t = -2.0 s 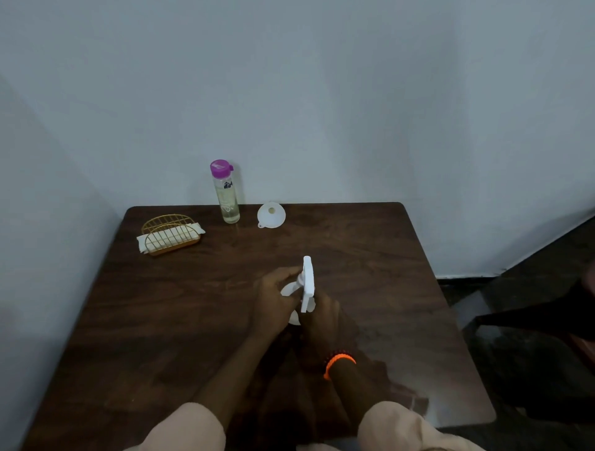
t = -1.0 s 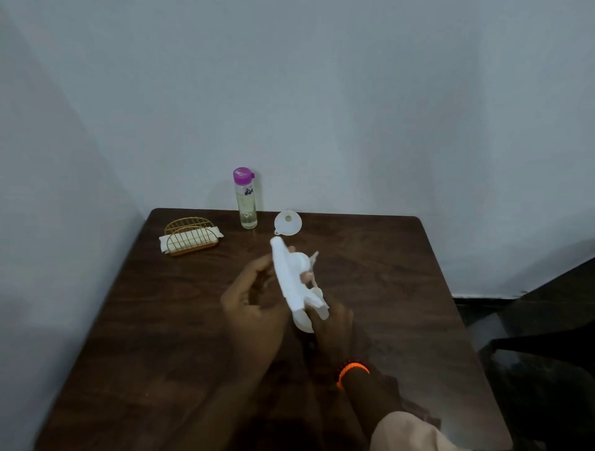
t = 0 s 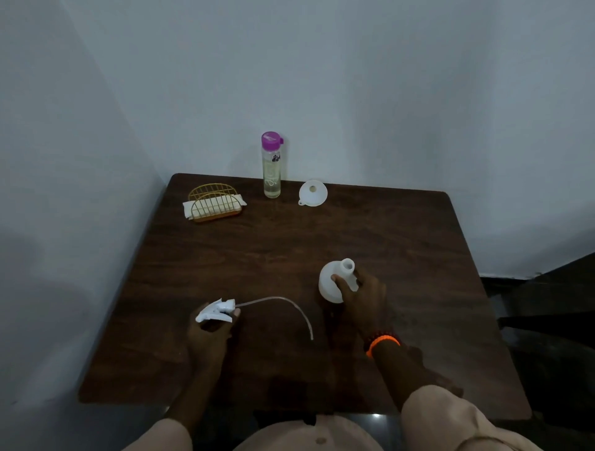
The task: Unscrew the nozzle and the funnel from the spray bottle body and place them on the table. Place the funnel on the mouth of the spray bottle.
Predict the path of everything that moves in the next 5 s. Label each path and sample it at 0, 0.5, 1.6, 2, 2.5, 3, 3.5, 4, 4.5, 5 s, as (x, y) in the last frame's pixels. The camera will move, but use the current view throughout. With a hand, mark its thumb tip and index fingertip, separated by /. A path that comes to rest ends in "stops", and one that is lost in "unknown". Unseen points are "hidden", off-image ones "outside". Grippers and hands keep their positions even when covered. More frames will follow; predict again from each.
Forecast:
white spray nozzle with dip tube: (217, 312) (221, 314) hidden hidden (227, 304) stops
white plastic funnel: (313, 192) (313, 192) (313, 192) (314, 191) (340, 205) (357, 246) (355, 248) (352, 257) stops
left hand: (238, 316)/(219, 307) (236, 339)/(215, 322) (304, 207)/(300, 205) (300, 203)/(305, 200) (318, 204)/(321, 196) (332, 246)/(335, 236) (329, 250)/(334, 240) (329, 259)/(332, 251) (326, 247)/(333, 256) (279, 197)/(272, 196)
right hand: (333, 276)/(346, 266) (332, 277)/(346, 269) (345, 214)/(348, 203) (327, 196)/(327, 184) (361, 200)/(353, 191) (383, 242)/(376, 229) (380, 243)/(374, 231) (376, 251)/(367, 240) (387, 238)/(380, 248) (329, 197)/(332, 198)

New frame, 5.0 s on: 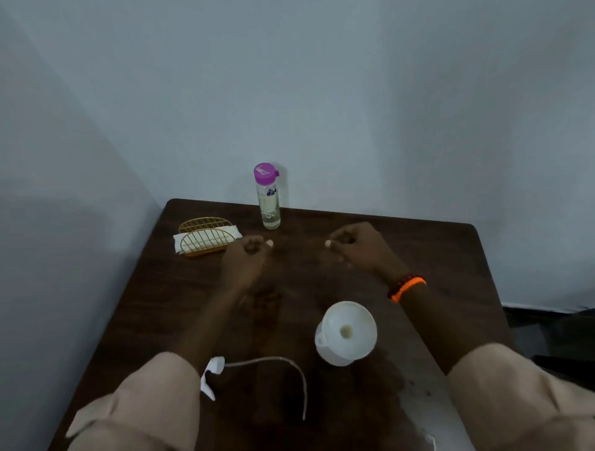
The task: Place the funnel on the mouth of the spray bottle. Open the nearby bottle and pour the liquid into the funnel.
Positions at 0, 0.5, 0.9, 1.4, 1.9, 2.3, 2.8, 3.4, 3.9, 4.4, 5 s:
tall clear bottle: (269, 205) (270, 206) (282, 217) (333, 260) (337, 263) (337, 260) (329, 265) (333, 260) (332, 262) (350, 254) (363, 263)
purple bottle cap: (265, 173) (265, 174) (279, 187) (337, 232) (340, 235) (341, 226) (339, 226) (345, 225) (340, 227) (291, 243) (287, 306)
left hand: (270, 242)/(264, 238) (279, 180)/(259, 160) (291, 196)/(277, 174) (350, 243)/(336, 216) (353, 246)/(337, 217) (360, 231)/(332, 205) (362, 238)/(338, 202) (359, 241)/(339, 202) (360, 241)/(339, 205) (309, 254)/(290, 226) (296, 319)/(286, 297)
right hand: (328, 244)/(332, 243) (271, 205)/(279, 180) (276, 214)/(277, 195) (332, 252)/(333, 243) (336, 255)/(338, 247) (338, 242)/(342, 246) (327, 251)/(334, 241) (326, 248)/(337, 240) (323, 255)/(334, 242) (334, 260)/(350, 244) (347, 272)/(364, 255)

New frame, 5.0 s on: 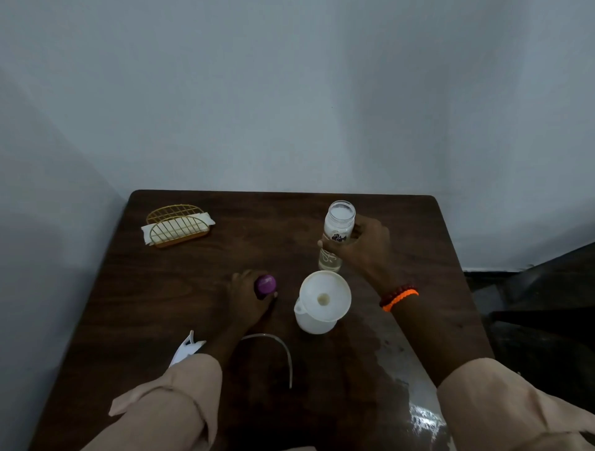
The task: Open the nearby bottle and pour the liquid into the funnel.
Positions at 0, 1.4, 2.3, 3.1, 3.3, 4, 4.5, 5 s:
tall clear bottle: (336, 236) (381, 282) (396, 284) (401, 280) (402, 280) (407, 279) (411, 277) (413, 274)
left hand: (276, 297)/(264, 277) (303, 290)/(307, 287) stops
right hand: (320, 244)/(335, 227) (368, 301)/(368, 259) (370, 301)/(361, 258) (376, 296)/(366, 253) (377, 296)/(365, 253) (382, 295)/(370, 257) (384, 295)/(372, 257) (387, 293)/(375, 255)

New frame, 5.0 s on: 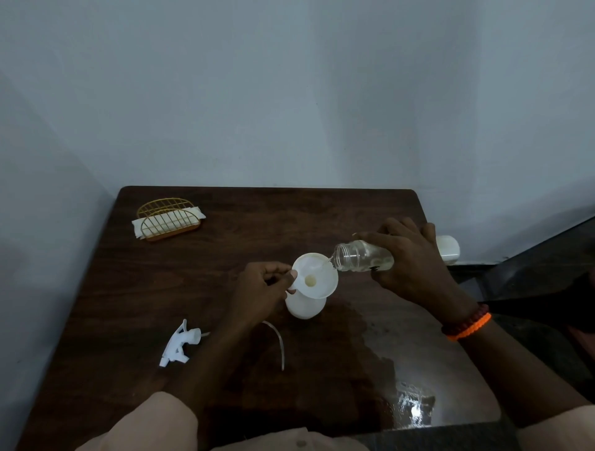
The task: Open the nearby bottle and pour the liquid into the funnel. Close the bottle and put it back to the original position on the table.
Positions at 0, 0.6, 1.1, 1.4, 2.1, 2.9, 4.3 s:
tall clear bottle: (393, 253) (396, 252) (399, 252) (399, 251) (402, 248) (403, 249) (350, 237)
left hand: (293, 271)/(297, 270) (293, 271)/(296, 270) (293, 272)/(295, 270) (294, 272)/(297, 271) (295, 271)/(298, 270) (295, 272)/(298, 271) (262, 287)/(251, 265)
right hand: (370, 272)/(359, 237) (373, 272)/(360, 237) (375, 271)/(363, 236) (376, 269)/(362, 235) (377, 266)/(366, 234) (378, 266)/(365, 232) (332, 248)/(346, 222)

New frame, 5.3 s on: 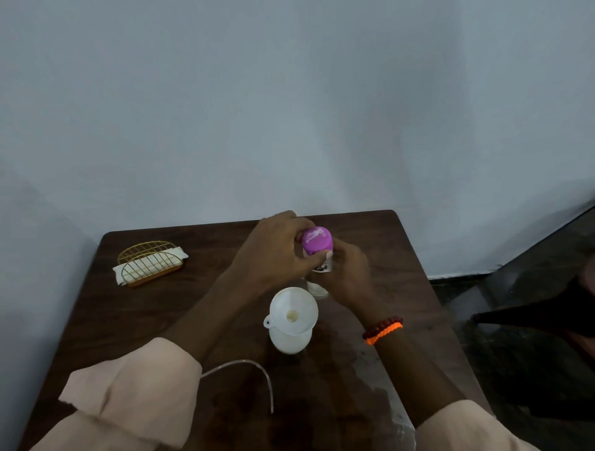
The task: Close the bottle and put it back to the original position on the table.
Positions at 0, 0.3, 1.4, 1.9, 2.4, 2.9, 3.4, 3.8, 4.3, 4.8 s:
tall clear bottle: (319, 271) (319, 273) (328, 261) (327, 255) (306, 256) (258, 220) (230, 211) (227, 218) stops
purple bottle cap: (317, 241) (314, 241) (328, 225) (329, 216) (303, 216) (251, 176) (224, 181) (221, 189) (216, 185) (216, 186)
left hand: (329, 255)/(316, 230) (327, 252)/(314, 233) (302, 222)/(298, 202) (304, 220)/(292, 194) (313, 232)/(306, 197) (255, 186)/(249, 160) (230, 188)/(215, 160) (224, 194)/(214, 175) (220, 190)/(210, 176) (271, 307)/(271, 312)
right hand: (300, 272)/(312, 249) (297, 275)/(312, 248) (307, 261)/(324, 235) (306, 252)/(323, 229) (284, 255)/(296, 230) (236, 215)/(242, 197) (217, 205)/(226, 195) (214, 211)/(224, 198) (251, 222)/(259, 214) (304, 293)/(303, 298)

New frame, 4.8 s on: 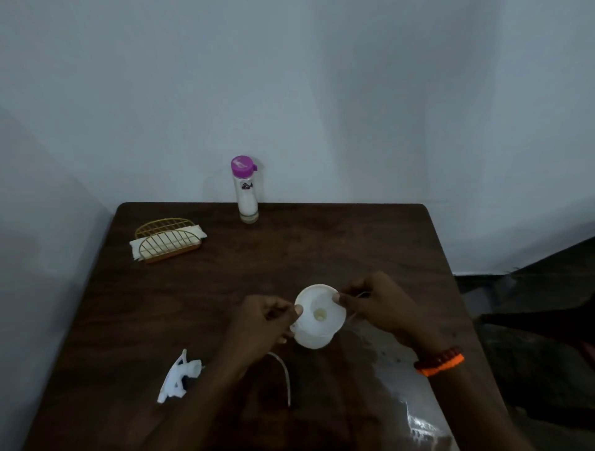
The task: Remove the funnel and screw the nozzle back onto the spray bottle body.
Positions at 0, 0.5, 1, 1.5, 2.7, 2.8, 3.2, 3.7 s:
white plastic funnel: (320, 311) (324, 304) (329, 301) (317, 247) (292, 223) stops
left hand: (300, 308)/(300, 312) (302, 300)/(304, 298) (303, 293)/(308, 294) (294, 242)/(298, 235) (278, 228)/(277, 224) (275, 232)/(273, 226) (206, 350)/(200, 341) (192, 383)/(195, 378)
right hand: (336, 295)/(334, 301) (343, 294)/(340, 293) (348, 288)/(346, 291) (340, 240)/(333, 235) (307, 224)/(307, 213) (309, 227)/(313, 211) (353, 317)/(349, 297) (297, 385)/(305, 377)

